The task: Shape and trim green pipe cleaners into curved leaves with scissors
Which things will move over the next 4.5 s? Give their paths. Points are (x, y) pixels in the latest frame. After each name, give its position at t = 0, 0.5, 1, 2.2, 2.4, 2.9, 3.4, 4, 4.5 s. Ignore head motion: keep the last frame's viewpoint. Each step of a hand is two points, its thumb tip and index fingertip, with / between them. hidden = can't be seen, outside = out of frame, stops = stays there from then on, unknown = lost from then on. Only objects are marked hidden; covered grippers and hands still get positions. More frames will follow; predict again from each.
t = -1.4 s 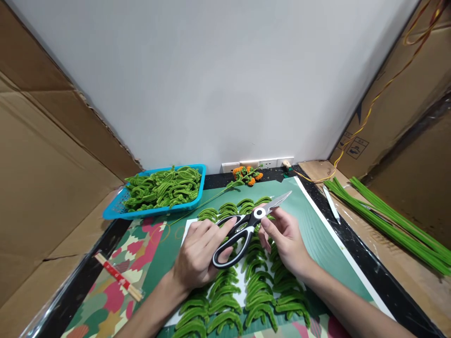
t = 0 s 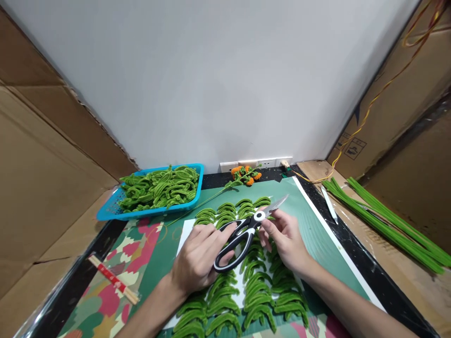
black and white scissors: (249, 229) (250, 225) (254, 230) (256, 240) (252, 238) (249, 237) (250, 233) (247, 230) (246, 231)
left hand: (230, 249)/(237, 223) (230, 241)/(237, 214) (234, 245)/(239, 217) (231, 258)/(235, 235) (226, 259)/(231, 239) (220, 257)/(229, 237) (222, 255)/(230, 236) stops
right hand: (260, 219)/(257, 216) (261, 220)/(258, 211) (265, 224)/(258, 215) (267, 237)/(265, 228) (269, 229)/(260, 226) (263, 237)/(263, 233) (261, 235)/(268, 229) (258, 228)/(258, 220) (258, 229)/(256, 224)

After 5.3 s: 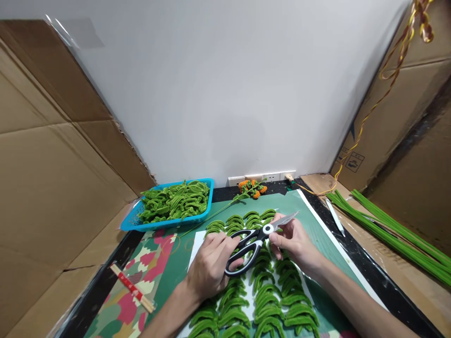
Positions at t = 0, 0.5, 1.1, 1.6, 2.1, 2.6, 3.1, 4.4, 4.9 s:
black and white scissors: (258, 239) (255, 239) (261, 245) (259, 243) (260, 246) (260, 246) (259, 245) (264, 246) (293, 218)
left hand: (239, 258)/(243, 239) (238, 259)/(242, 241) (242, 256)/(244, 241) (235, 249)/(242, 240) (236, 252)/(244, 243) (235, 253)/(244, 242) (235, 252)/(243, 243) (239, 266)/(246, 249) (213, 232)/(220, 228)
right hand: (268, 238)/(273, 233) (266, 233)/(267, 234) (270, 242)/(274, 235) (269, 234)/(272, 234) (270, 241)/(275, 238) (269, 244)/(276, 237) (268, 240)/(272, 236) (272, 237)/(258, 237) (289, 203)/(293, 213)

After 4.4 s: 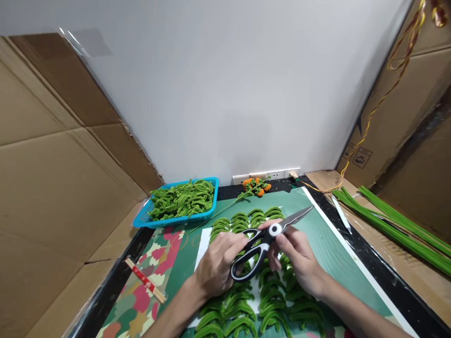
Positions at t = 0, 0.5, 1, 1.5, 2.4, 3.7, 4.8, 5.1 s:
black and white scissors: (265, 241) (293, 217) (307, 225) (303, 228) (290, 216) stops
left hand: (243, 261)/(249, 244) (218, 228)/(224, 224) (194, 237)/(189, 246) (195, 246)/(189, 247) (194, 232)/(189, 238) (199, 234)/(195, 238) (207, 230)/(204, 232) (200, 230)/(197, 236)
right hand: (275, 233)/(261, 233) (292, 200)/(296, 210) (298, 211)/(304, 210) (299, 214)/(302, 214) (292, 215)/(289, 218) (313, 254)/(310, 251) (289, 217)/(289, 217) (303, 192)/(298, 180)

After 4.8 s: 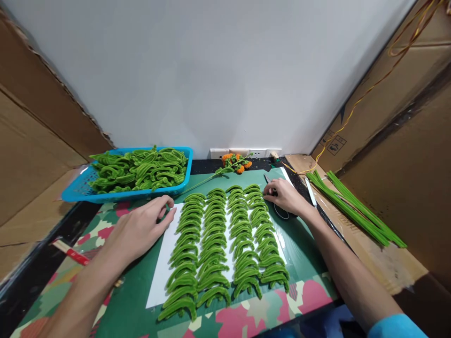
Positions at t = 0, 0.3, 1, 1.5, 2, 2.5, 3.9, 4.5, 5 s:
left hand: (172, 210)/(168, 212) (162, 210)/(157, 217) (154, 214)/(149, 221) (150, 216)/(142, 223) (144, 215)/(135, 222) (137, 213)/(132, 220) (156, 206)/(153, 207) (147, 200)/(146, 203) (153, 199)/(148, 205)
right hand: (264, 197)/(264, 198) (280, 174)/(276, 162) (272, 183)/(268, 183) (266, 192)/(260, 193) stops

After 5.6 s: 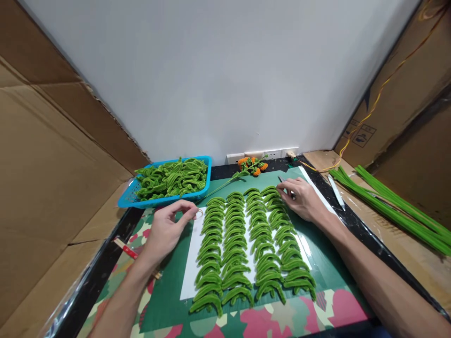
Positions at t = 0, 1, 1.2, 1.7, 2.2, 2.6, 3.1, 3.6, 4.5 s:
yellow rubber band: (199, 213) (230, 230) (231, 233) (230, 238) (233, 236) (239, 239) (231, 248) (233, 246) (234, 239)
left hand: (198, 208)/(196, 213) (226, 219)/(225, 217) (227, 221)/(228, 219) (231, 228)/(232, 227) (234, 228)/(234, 225) (236, 240)/(235, 232) (231, 240)/(233, 232) (234, 244)/(232, 233) (237, 246)/(235, 233)
right hand: (279, 191)/(276, 193) (242, 235)/(234, 233) (239, 235)/(235, 234) (235, 239)/(234, 235) (236, 240)/(242, 240) (233, 246)/(245, 246) (235, 242)/(237, 244) (233, 244)/(235, 245) (237, 238)/(232, 249)

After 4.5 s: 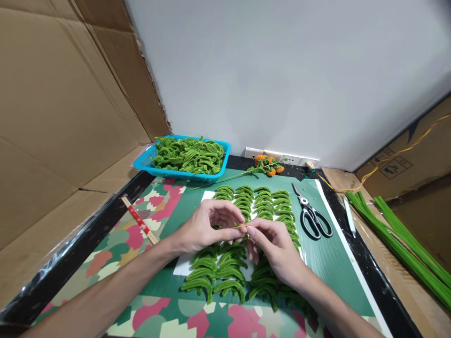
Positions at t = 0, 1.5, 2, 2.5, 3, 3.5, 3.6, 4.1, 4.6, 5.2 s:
yellow rubber band: (242, 229) (243, 231) (241, 231) (241, 239) (243, 236) (246, 212) (248, 212) (235, 217) (228, 222) (223, 213)
left hand: (244, 237)/(243, 223) (243, 250)/(245, 230) (246, 239)/(242, 225) (246, 248)/(245, 236) (248, 240)/(244, 232) (232, 205)/(227, 205) (233, 206)/(227, 205) (225, 197)/(213, 198) (215, 185)/(203, 187) (197, 171)/(191, 175)
right hand: (247, 229)/(237, 238) (244, 234)/(241, 233) (244, 241)/(242, 236) (243, 248)/(245, 247) (246, 240)/(247, 242) (260, 215)/(260, 224) (266, 213)/(265, 220) (258, 236)/(249, 240) (253, 245)/(255, 260) (255, 247)/(263, 266)

